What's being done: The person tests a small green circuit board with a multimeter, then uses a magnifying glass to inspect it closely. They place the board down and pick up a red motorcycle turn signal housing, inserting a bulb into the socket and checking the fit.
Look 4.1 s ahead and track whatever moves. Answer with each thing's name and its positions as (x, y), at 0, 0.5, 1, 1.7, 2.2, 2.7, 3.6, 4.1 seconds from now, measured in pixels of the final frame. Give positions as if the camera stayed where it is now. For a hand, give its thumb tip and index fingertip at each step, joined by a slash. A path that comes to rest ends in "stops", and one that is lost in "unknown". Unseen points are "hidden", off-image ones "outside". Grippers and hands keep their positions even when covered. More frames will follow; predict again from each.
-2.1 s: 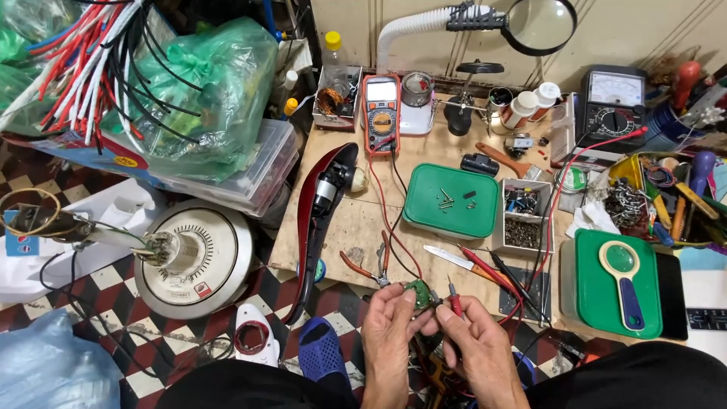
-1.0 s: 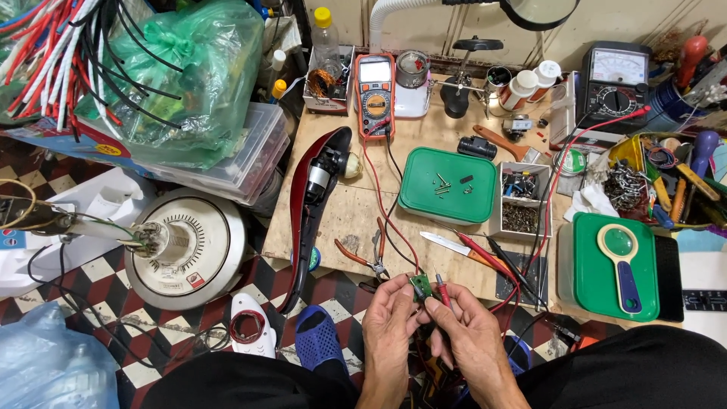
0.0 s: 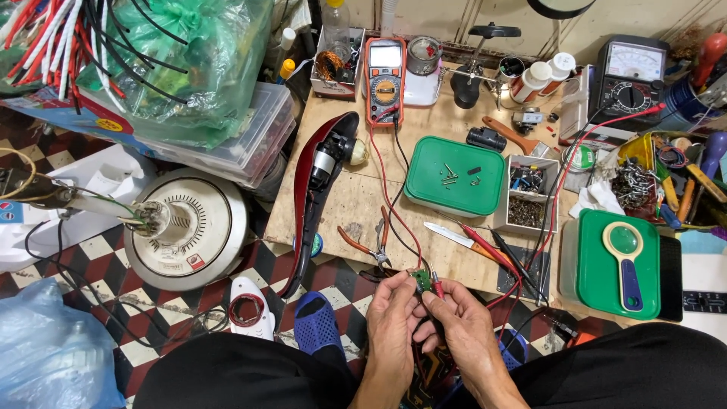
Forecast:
red multimeter probe: (438, 289) (440, 284) (467, 280) (474, 281) (477, 281) (455, 304) (460, 288) (458, 285)
black multimeter probe: (433, 301) (433, 306) (452, 277) (460, 278) (464, 278) (439, 288) (438, 285) (442, 291)
left hand: (410, 280)/(409, 275) (408, 281)/(408, 270) (430, 288)/(414, 258) (437, 292)/(414, 257) (440, 292)/(411, 257) (405, 270)/(414, 257) (415, 281)/(416, 265) (426, 283)/(426, 268)
right hand: (424, 294)/(424, 289) (428, 290)/(421, 289) (443, 282)/(440, 286) (450, 282)/(443, 282) (451, 282)/(446, 279) (435, 298)/(436, 282) (446, 285)/(434, 272) (445, 283)/(432, 278)

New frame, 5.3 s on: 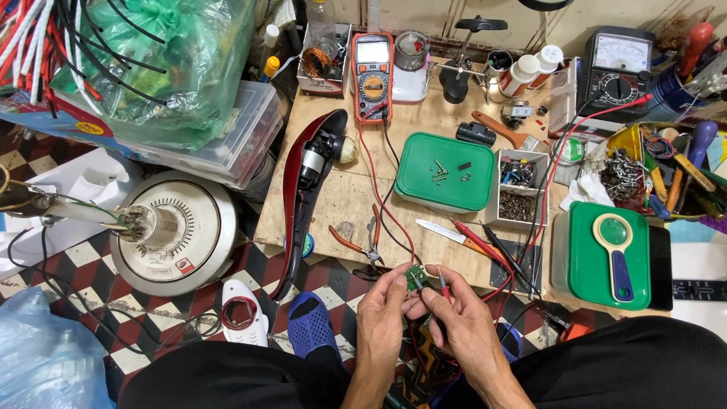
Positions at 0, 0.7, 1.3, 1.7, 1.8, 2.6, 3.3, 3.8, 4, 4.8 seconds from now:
black multimeter probe: (429, 299) (433, 309) (432, 309) (433, 312) (433, 312) (433, 313) (431, 314) (432, 314) (431, 315) (425, 304)
left hand: (400, 277)/(412, 263) (402, 279)/(411, 266) (403, 279)/(414, 267) (418, 284)/(417, 267) (418, 284)/(417, 268) (411, 281)/(417, 262) (406, 284)/(412, 266) (412, 284)/(416, 268) (412, 285)/(416, 268) (415, 290)/(419, 270)
right hand: (427, 290)/(425, 265) (429, 291)/(424, 269) (425, 292)/(421, 270) (426, 291)/(419, 271) (426, 291)/(419, 271) (426, 294)/(417, 274) (423, 294)/(419, 271) (424, 294)/(416, 273) (423, 296)/(416, 272) (447, 291)/(435, 269)

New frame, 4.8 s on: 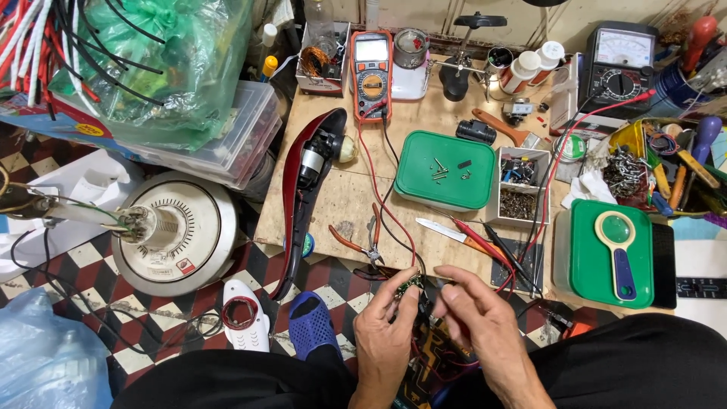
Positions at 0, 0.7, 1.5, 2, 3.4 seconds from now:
black multimeter probe: (424, 304) (428, 297) (425, 296) (424, 296) (423, 320)
left hand: (413, 291)/(418, 270) (411, 284)/(411, 263) (407, 282)/(406, 261) (407, 283)/(407, 263) (413, 292)/(420, 273)
right hand: (446, 291)/(434, 269) (422, 308)/(421, 297) (420, 309)/(422, 303) (418, 309)/(419, 306) (431, 295)/(424, 280)

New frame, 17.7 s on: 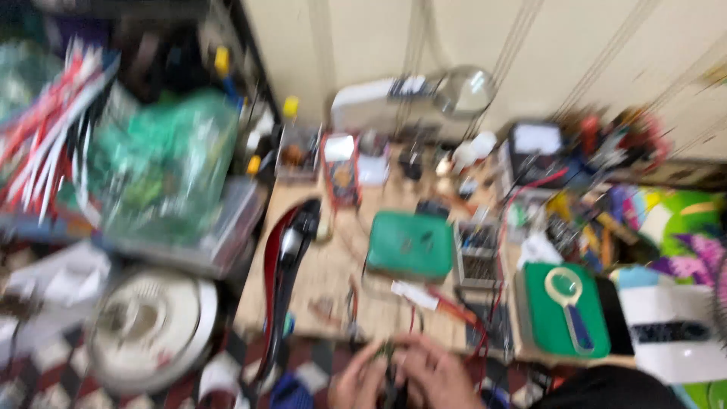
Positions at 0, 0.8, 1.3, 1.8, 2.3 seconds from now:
small green circuit board: (389, 349) (390, 367) (389, 363) (396, 363) (389, 357)
black multimeter probe: (390, 377) (365, 396) (370, 388) (376, 396) (409, 381)
left hand: (383, 362)/(382, 346) (385, 386)/(381, 359) (381, 384)/(378, 369) (395, 382)/(389, 367) (385, 370)/(380, 358)
right hand: (406, 356)/(396, 347) (412, 378)/(398, 349) (411, 377)/(396, 349) (409, 366)/(399, 352) (392, 403)/(393, 401)

